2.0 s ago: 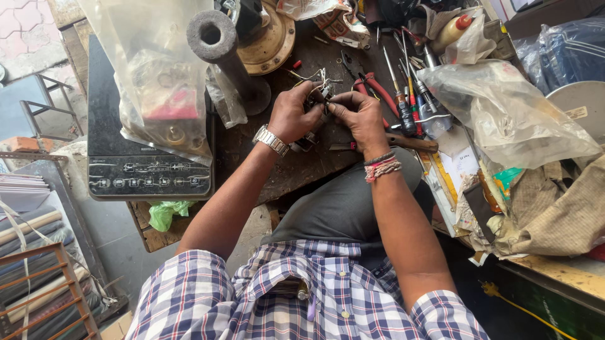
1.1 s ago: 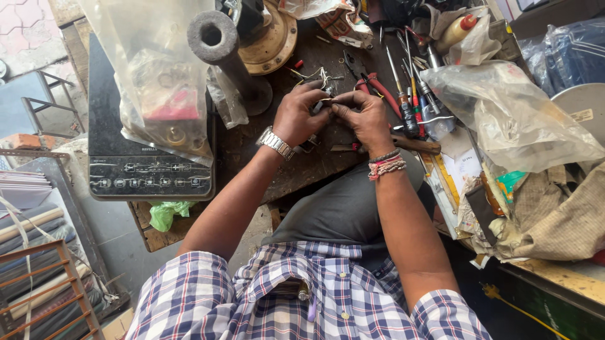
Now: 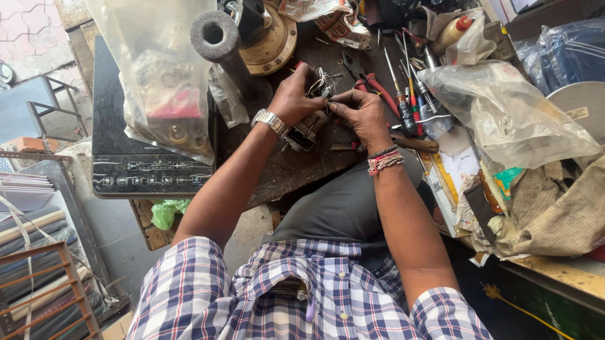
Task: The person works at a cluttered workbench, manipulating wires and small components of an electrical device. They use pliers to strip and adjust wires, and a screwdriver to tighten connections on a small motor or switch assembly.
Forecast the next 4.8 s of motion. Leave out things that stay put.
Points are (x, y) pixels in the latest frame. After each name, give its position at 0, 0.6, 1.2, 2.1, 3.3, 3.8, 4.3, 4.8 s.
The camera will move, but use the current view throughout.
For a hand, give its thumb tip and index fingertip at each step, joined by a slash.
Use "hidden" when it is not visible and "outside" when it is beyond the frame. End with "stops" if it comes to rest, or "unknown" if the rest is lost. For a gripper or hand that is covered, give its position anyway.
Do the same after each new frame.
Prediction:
small electric motor with wires: (307, 125) (304, 123) (305, 122) (307, 122) (305, 122) (299, 117) (302, 113) (307, 113)
left hand: (325, 99)/(313, 77) (326, 102)/(318, 71) (321, 104)/(316, 81) (325, 105)/(322, 82) (321, 100)/(317, 82) (316, 88)/(312, 70) (317, 80)/(314, 64) (319, 82)/(317, 72)
right hand: (332, 105)/(332, 100) (331, 106)/(332, 102) (328, 106)/(331, 104) (331, 106)/(329, 100) (330, 104)/(330, 100) (333, 101)/(332, 97) (338, 101)/(337, 97) (346, 94)/(347, 90)

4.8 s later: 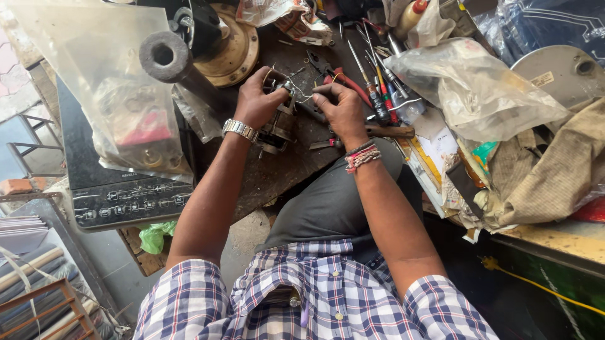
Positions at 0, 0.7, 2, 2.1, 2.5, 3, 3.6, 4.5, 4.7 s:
right hand: (314, 96)/(314, 92) (313, 99)/(315, 93) (310, 100)/(312, 93) (311, 100)/(313, 95) (316, 89)/(317, 83) (328, 76)/(336, 59) (356, 11)/outside (423, 100)/(450, 32) (466, 84)/(469, 46)

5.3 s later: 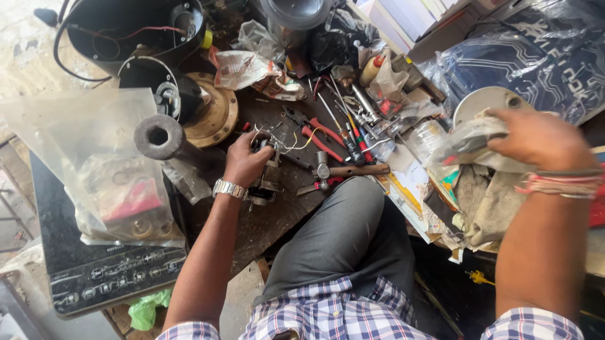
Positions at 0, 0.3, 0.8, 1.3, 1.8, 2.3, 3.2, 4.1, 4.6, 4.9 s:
large translucent plastic bag of tools: (487, 146) (471, 142) stops
small plastic bag with red parts: (389, 83) (389, 83) (407, 79) (450, 69) (422, 91) (408, 105) stops
left hand: (269, 147)/(266, 134) (267, 148)/(264, 134) (266, 147)/(261, 134) (267, 147)/(264, 134) (267, 147)/(263, 134) (265, 145)/(262, 132) (277, 148)/(265, 132) (276, 152)/(271, 138) (277, 155)/(277, 145) (278, 154)/(277, 147)
right hand: (483, 143)/(483, 107) (442, 96)/(456, 64) (423, 74)/(425, 69) (480, 58)/(473, 57) (417, 42)/(414, 34) (401, 102)/(404, 96) (285, 157)/(281, 148) (282, 154)/(280, 149) stops

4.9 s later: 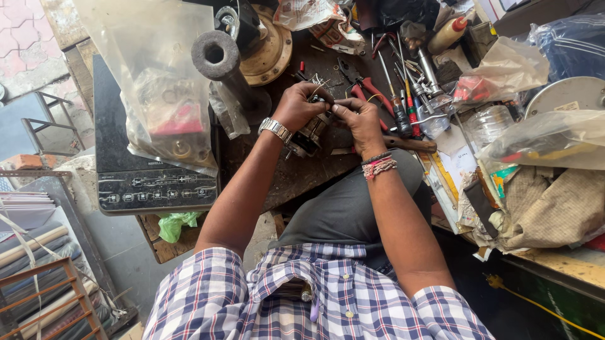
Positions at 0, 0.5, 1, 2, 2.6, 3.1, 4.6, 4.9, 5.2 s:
left hand: (326, 108)/(328, 100) (324, 103)/(327, 99) (324, 101)/(327, 98) (322, 105)/(325, 90) (319, 103)/(320, 88) (315, 96)/(318, 91) (319, 91)/(317, 86) stops
right hand: (336, 107)/(334, 104) (333, 106)/(333, 104) (331, 115)/(336, 100) (340, 125)/(342, 113) (344, 117)/(341, 118) (334, 108)/(340, 94) (382, 35)/(385, 30) (372, 37)/(374, 29) (386, 45)/(387, 43)

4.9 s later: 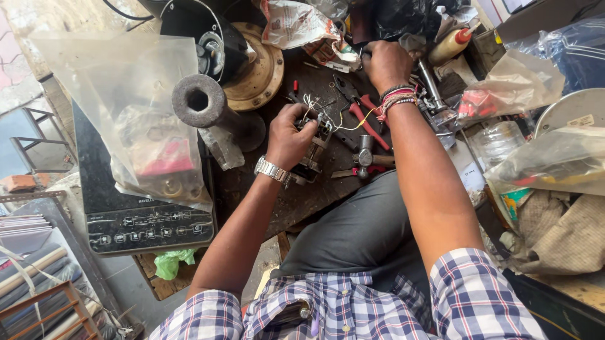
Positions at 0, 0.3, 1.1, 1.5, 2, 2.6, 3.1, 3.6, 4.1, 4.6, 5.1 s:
left hand: (313, 121)/(312, 115) (313, 121)/(312, 115) (309, 125)/(307, 119) (314, 130)/(314, 119) (314, 131)/(315, 119) (316, 131)/(317, 120) (318, 138)/(318, 124) stops
right hand: (366, 57)/(367, 49) (380, 65)/(382, 64) (383, 83)/(385, 76) (340, 133)/(344, 127) (333, 134)/(333, 129) (334, 135)/(329, 130) (343, 136)/(343, 118) (329, 136)/(330, 131) stops

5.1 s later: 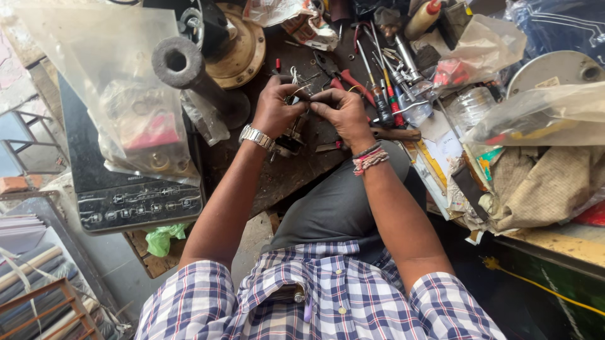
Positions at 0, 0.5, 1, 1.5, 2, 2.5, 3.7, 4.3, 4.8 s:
right hand: (314, 106)/(312, 99) (313, 105)/(311, 99) (309, 110)/(308, 101) (310, 106)/(308, 101) (316, 102)/(312, 99) (313, 102)/(310, 100) (377, 87)/(382, 83) (437, 80)/(446, 75) (430, 77)/(436, 74)

